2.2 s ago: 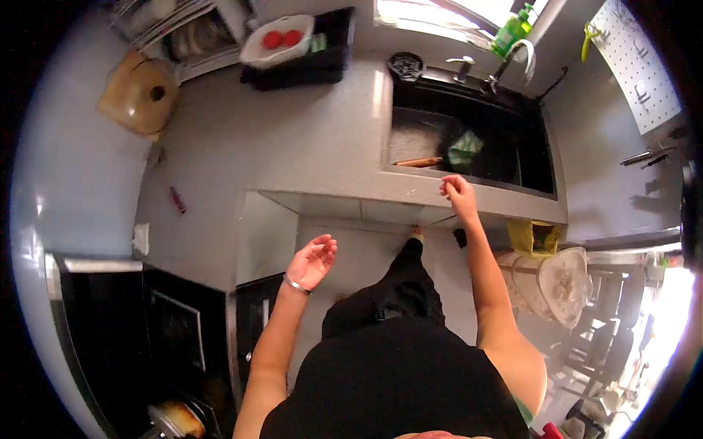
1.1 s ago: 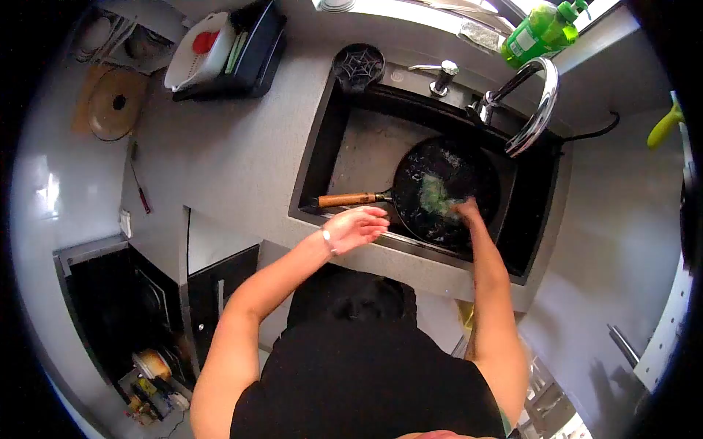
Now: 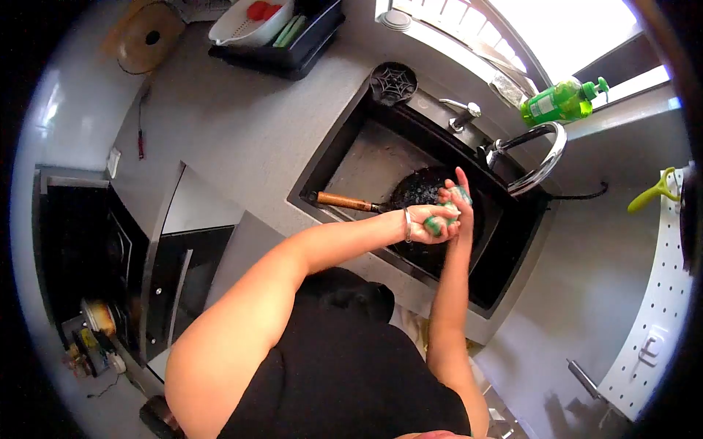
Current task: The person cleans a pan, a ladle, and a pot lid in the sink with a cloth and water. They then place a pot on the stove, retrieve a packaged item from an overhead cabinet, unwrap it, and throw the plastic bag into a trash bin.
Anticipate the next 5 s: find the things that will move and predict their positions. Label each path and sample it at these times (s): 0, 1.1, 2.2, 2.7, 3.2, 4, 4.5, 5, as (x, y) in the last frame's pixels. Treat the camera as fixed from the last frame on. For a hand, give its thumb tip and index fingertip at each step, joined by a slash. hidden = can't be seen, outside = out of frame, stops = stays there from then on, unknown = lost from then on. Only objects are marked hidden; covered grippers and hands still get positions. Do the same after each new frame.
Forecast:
green and white striped cloth: (446, 213) (413, 206) (399, 222) (481, 320) (291, 191) (155, 216) (193, 124) (219, 94)
left hand: (455, 211)/(458, 217) (411, 222)/(403, 197) (375, 223)/(383, 202) (371, 232)/(379, 221) (200, 229)/(209, 219) (157, 266)/(161, 258) (157, 264)/(158, 257) (161, 242)/(164, 237)
right hand: (458, 195)/(459, 169) (422, 196)/(412, 196) (446, 239)/(439, 232) (495, 317)/(504, 315) (279, 203)/(285, 193) (152, 216)/(147, 213) (187, 124)/(180, 116) (207, 94)/(208, 85)

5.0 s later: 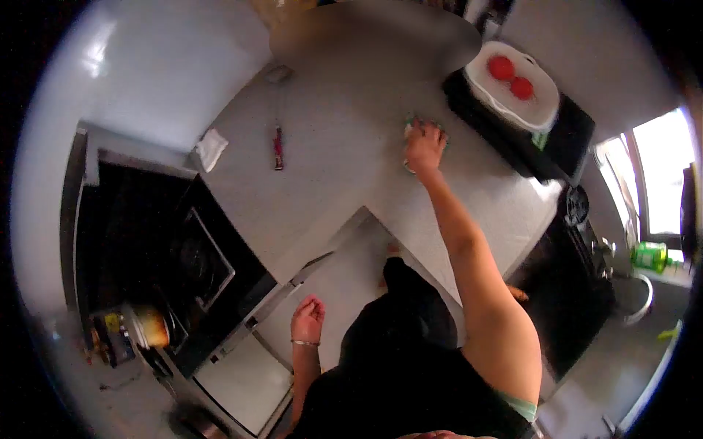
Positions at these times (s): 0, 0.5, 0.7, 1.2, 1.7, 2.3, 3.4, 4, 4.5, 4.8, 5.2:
green and white striped cloth: (420, 137) (529, 222) (425, 208) (502, 290) (533, 346) (596, 237) (608, 295) (547, 311) (546, 331) (556, 323) (547, 314)
left hand: (311, 304)/(313, 296) (335, 293)/(339, 283) (342, 302)/(347, 292) (363, 316)/(370, 309) (420, 322)/(425, 316) (506, 333)/(508, 328) (532, 325)/(532, 320) (545, 340)/(546, 337) (556, 340)/(556, 337) (561, 306)/(549, 308) (545, 306)/(538, 306)
right hand: (414, 136)/(416, 123) (516, 229)/(520, 223) (420, 218)/(424, 201) (496, 300)/(504, 289) (529, 351)/(537, 342) (593, 252)/(596, 242) (604, 292)/(607, 286) (543, 319)/(544, 314) (545, 312)/(549, 307) (566, 330)/(566, 321) (548, 314)/(556, 304)

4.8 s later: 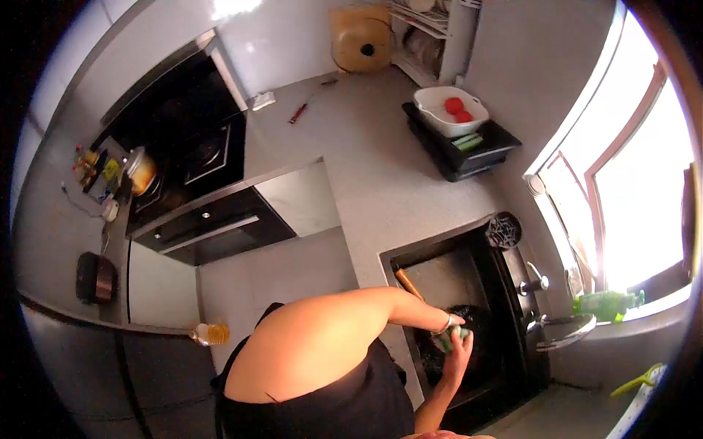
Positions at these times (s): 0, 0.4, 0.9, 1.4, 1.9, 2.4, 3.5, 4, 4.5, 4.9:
green and white striped cloth: (451, 338) (454, 351) (456, 343) (475, 344) (468, 340) (467, 333) hidden (454, 316) (411, 253) (406, 256)
left hand: (465, 327)/(454, 331) (451, 333)/(445, 334) (468, 326)/(454, 342) (488, 342)/(480, 353) (479, 348)/(479, 355) (482, 328)/(481, 336) (460, 350)/(457, 346) (438, 326)/(448, 310) (404, 273)/(402, 255) (399, 273)/(398, 254)
right hand: (457, 335)/(461, 329) (456, 356)/(470, 350) (463, 345)/(462, 350) (494, 337)/(488, 328) (475, 328)/(489, 312) (485, 328)/(485, 319) (470, 335)/(472, 329) (469, 344)/(476, 341) (485, 357)/(505, 335) outside

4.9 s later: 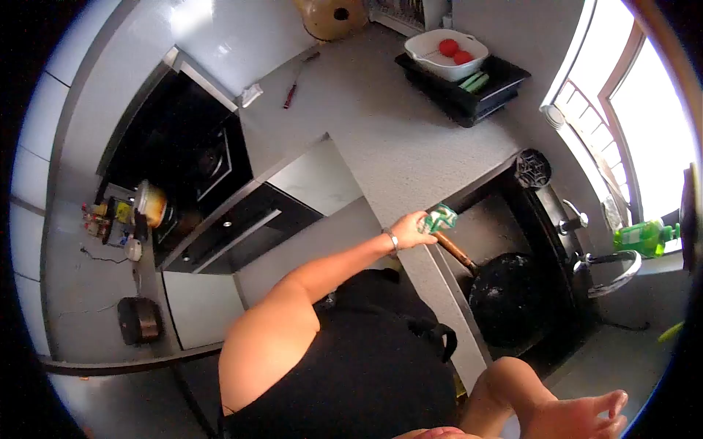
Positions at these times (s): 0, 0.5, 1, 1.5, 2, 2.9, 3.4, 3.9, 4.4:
green and white striped cloth: (438, 219) (436, 222) (441, 225) (453, 240) (442, 242) (214, 209) (201, 210) (276, 154) (332, 141)
left hand: (435, 241)/(429, 219) (436, 242)/(430, 224) (441, 246)/(434, 229) (451, 247)/(449, 234) (431, 234)/(434, 227) (212, 218)/(219, 216) (212, 269)/(216, 268) (218, 236)/(221, 234) (233, 237)/(236, 237)

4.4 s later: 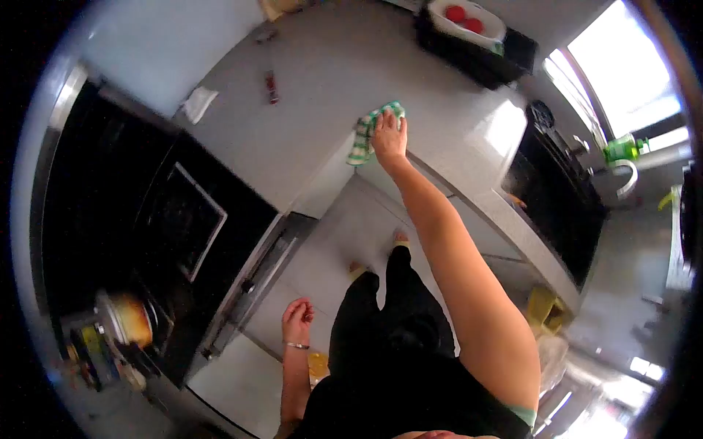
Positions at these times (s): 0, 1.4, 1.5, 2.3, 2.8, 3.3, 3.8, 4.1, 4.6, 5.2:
green and white striped cloth: (372, 130) (577, 286) (576, 285) (575, 287) (577, 252) (577, 225) (587, 282) (588, 296) (585, 267) (553, 178)
black wok with wooden handle: (552, 228) (563, 227) (558, 227) (582, 225) (600, 205) (606, 208) (612, 229) (612, 222) (573, 222) (572, 225)
left hand: (302, 304)/(304, 301) (526, 218)/(525, 206) (520, 222)/(518, 209) (551, 218)/(548, 212) (573, 228)/(570, 224) (580, 231)/(577, 230) (591, 236)/(590, 235) (580, 228)/(579, 222) (535, 220)/(531, 214) (515, 205)/(516, 194)
right hand: (376, 135)/(382, 115) (584, 284)/(587, 276) (586, 283)/(588, 276) (587, 285)/(589, 278) (600, 235)/(600, 224) (600, 204)/(596, 193) (616, 271)/(615, 259) (614, 289)/(615, 275) (615, 257)/(614, 244) (590, 172)/(585, 154)

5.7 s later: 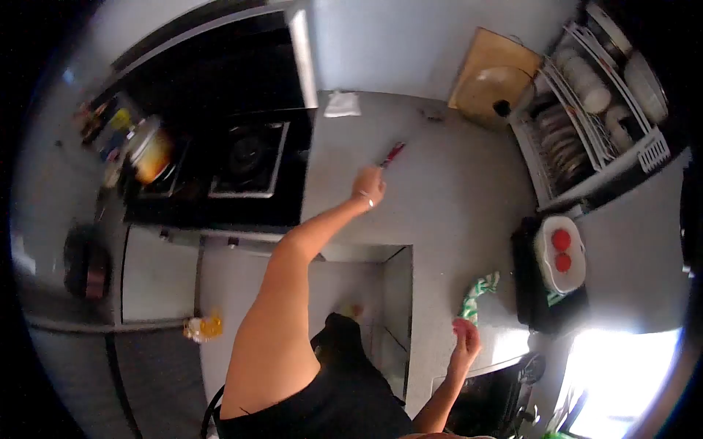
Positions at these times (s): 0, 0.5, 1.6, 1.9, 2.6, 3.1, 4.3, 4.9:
black wok with wooden handle: outside outside outside outside outside outside outside (195, 183)
metal spatula with red handle: (408, 139) (435, 151) outside outside outside (473, 438) (501, 411) (260, 206)
left hand: (383, 185)/(381, 174) (419, 183)/(414, 189) (437, 408)/(445, 402) (448, 425)/(449, 419) (434, 414)/(439, 408) (429, 420)/(434, 412) outside/(390, 438) (204, 264)/(201, 249)
right hand: (463, 326)/(462, 321) (449, 308)/(448, 302) outside outside outside outside outside (275, 295)/(284, 288)

